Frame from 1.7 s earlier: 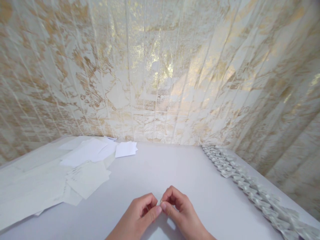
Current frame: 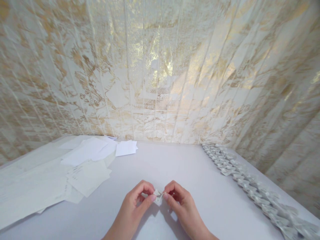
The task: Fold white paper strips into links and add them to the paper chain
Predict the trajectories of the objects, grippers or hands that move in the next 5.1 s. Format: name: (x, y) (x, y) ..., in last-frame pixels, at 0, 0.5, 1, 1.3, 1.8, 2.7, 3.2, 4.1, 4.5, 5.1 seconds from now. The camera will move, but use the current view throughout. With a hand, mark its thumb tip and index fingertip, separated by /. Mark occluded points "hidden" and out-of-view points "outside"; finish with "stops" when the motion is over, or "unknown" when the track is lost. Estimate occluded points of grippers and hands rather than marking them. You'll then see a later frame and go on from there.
small folded white paper link: (158, 197) (158, 201) (160, 198) (160, 197) (162, 198) (159, 197) (160, 199) (158, 202) (158, 203) (172, 199)
left hand: (156, 193)/(154, 199) (155, 193)/(155, 200) (159, 197)/(155, 207) (161, 197)/(157, 208) (159, 195)/(157, 207) (152, 199)/(154, 193) (156, 205)/(158, 196) (148, 204)/(157, 198) (150, 206)/(157, 193) (141, 207)/(152, 191)
right hand: (162, 193)/(164, 200) (155, 205)/(157, 204) (160, 200)/(162, 206) (160, 198)/(163, 206) (164, 192)/(165, 197) (166, 201)/(161, 192) (165, 199)/(160, 191) (167, 211)/(159, 197) (164, 209)/(156, 203) (178, 194)/(173, 196)

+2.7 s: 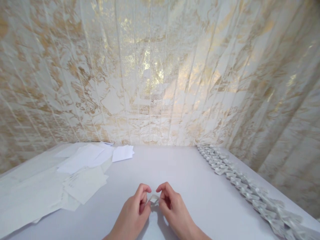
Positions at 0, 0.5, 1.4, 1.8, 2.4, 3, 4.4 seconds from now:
small folded white paper link: (154, 199) (155, 201) (154, 205) (153, 206) (167, 201) (221, 177) (223, 176)
left hand: (148, 203)/(150, 196) (152, 208)/(153, 199) (145, 208)/(153, 201) (146, 210)/(153, 196) (138, 211)/(149, 194) (144, 210)/(150, 198) (141, 201)/(147, 190)
right hand: (162, 203)/(157, 195) (160, 202)/(156, 195) (163, 214)/(155, 200) (160, 212)/(152, 206) (174, 196)/(168, 198) (223, 174)/(221, 175) (172, 211)/(159, 202)

